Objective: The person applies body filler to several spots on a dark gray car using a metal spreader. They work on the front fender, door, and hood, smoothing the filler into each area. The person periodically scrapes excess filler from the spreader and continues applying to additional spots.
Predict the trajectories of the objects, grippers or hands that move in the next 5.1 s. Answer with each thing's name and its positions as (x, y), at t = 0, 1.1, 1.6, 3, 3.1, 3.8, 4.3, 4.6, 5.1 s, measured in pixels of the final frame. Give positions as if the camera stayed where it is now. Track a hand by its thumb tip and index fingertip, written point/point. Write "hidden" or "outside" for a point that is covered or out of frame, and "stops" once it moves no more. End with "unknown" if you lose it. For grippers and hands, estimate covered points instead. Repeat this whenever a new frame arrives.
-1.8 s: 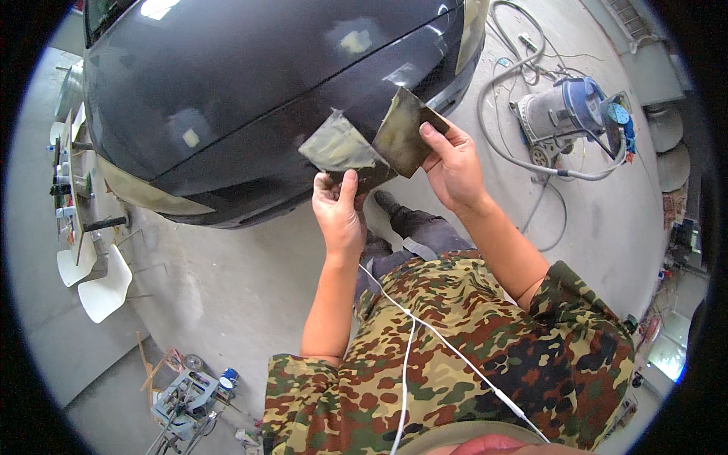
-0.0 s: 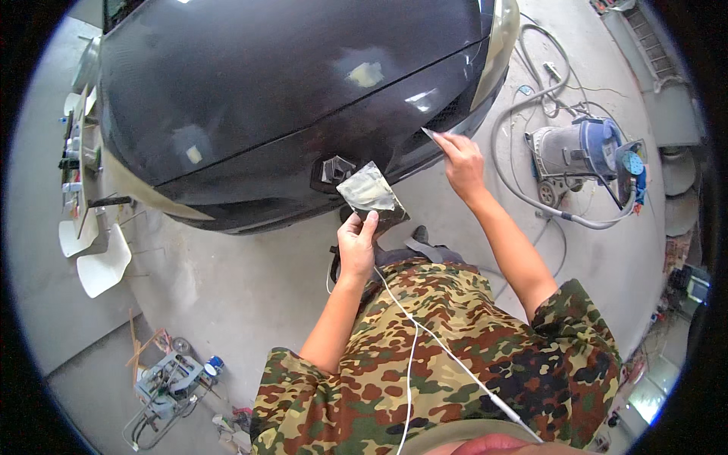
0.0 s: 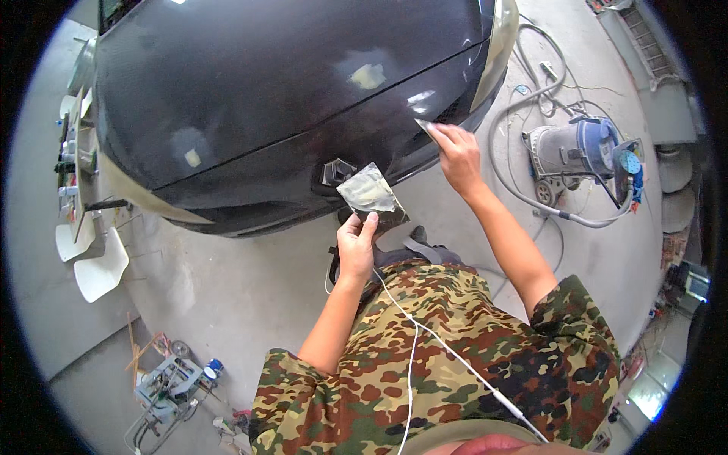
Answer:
filler-coated metal spreader: (373, 198) (281, 145) (501, 174) outside outside outside hidden hidden hidden
dark metal spreader with yellowish smear: (427, 129) (328, 84) (537, 198) (573, 20) (571, 14) outside hidden hidden hidden
left hand: (371, 216)/(375, 215) (279, 158)/(283, 161) (505, 184)/(501, 179) outside outside outside unknown
right hand: (444, 145)/(431, 128) (335, 102)/(329, 89) (543, 201)/(541, 188) (583, 27)/(579, 26) (573, 5)/(571, 5) unknown

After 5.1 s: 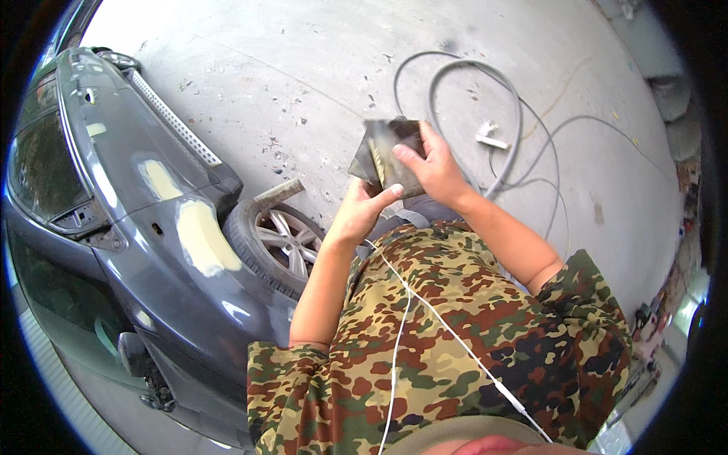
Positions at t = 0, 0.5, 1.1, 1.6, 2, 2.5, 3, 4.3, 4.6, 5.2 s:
filler-coated metal spreader: (362, 163) (353, 178) outside hidden hidden hidden hidden outside outside outside
dark metal spreader with yellowish smear: (396, 157) (421, 127) outside outside hidden hidden hidden outside stops
left hand: (395, 170)/(392, 155) (356, 170)/(353, 162) outside unknown
right hand: (394, 139)/(392, 124) (432, 107)/(420, 99) outside outside unknown

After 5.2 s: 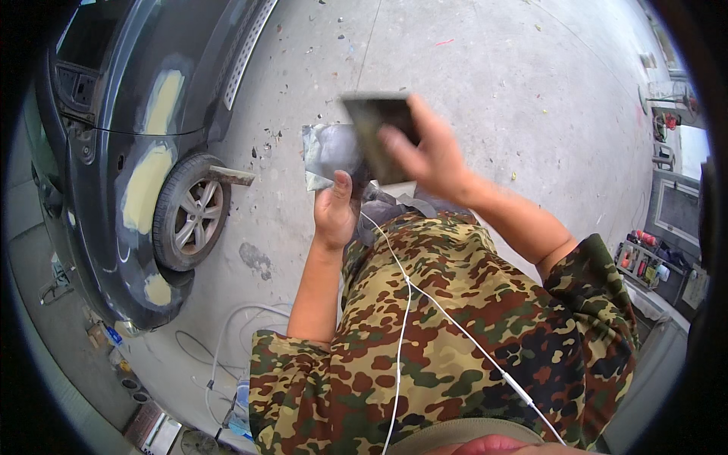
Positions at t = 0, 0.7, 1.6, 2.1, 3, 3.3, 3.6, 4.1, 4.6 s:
filler-coated metal spreader: (338, 156) (336, 138) (346, 147) (352, 143) (317, 150) (310, 152) (312, 161) (332, 193) (305, 190)
dark metal spreader with yellowish smear: (382, 136) (381, 164) (429, 122) (418, 131) (378, 95) (352, 104) (332, 120) (312, 161) (295, 148)
left hand: (334, 172)/(360, 150) (340, 150)/(356, 134) (354, 154)/(349, 128) (365, 151)/(357, 125) (355, 151)/(328, 123) (352, 154)/(329, 126) (355, 163)/(350, 141) (356, 186)/(357, 165) (338, 187)/(348, 181)
right hand: (383, 140)/(389, 118) (386, 160)/(389, 142) (431, 114)/(432, 97) (423, 115)/(429, 96) (376, 86)/(382, 65) (346, 101)/(357, 76) (335, 123)/(348, 104) (328, 171)/(332, 147) (305, 157)/(318, 133)

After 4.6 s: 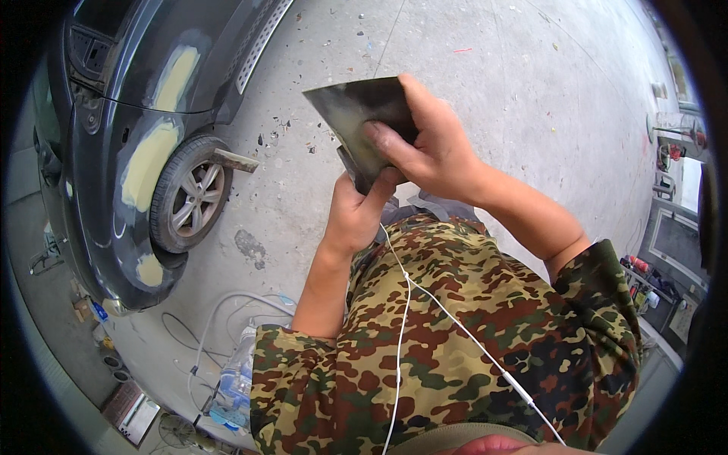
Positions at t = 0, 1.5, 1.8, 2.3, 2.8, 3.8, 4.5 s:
filler-coated metal spreader: (353, 171) (394, 116) (379, 111) (392, 130) (378, 155) (379, 135) (396, 155)
dark metal spreader with yellowish smear: (362, 123) (441, 119) (447, 118) (450, 128) (453, 175) (430, 137) (435, 116)
left hand: (391, 172)/(397, 168) (388, 125)/(391, 123) (383, 122)/(389, 134) (385, 131)/(387, 128) (371, 155)/(375, 148) (378, 139)/(376, 131) (370, 133)/(411, 116)
right hand: (372, 133)/(388, 112) (454, 144)/(443, 128) (450, 142)/(441, 124) (457, 115)/(446, 121) (451, 171)/(454, 165) (445, 149)/(439, 141) (437, 96)/(423, 103)

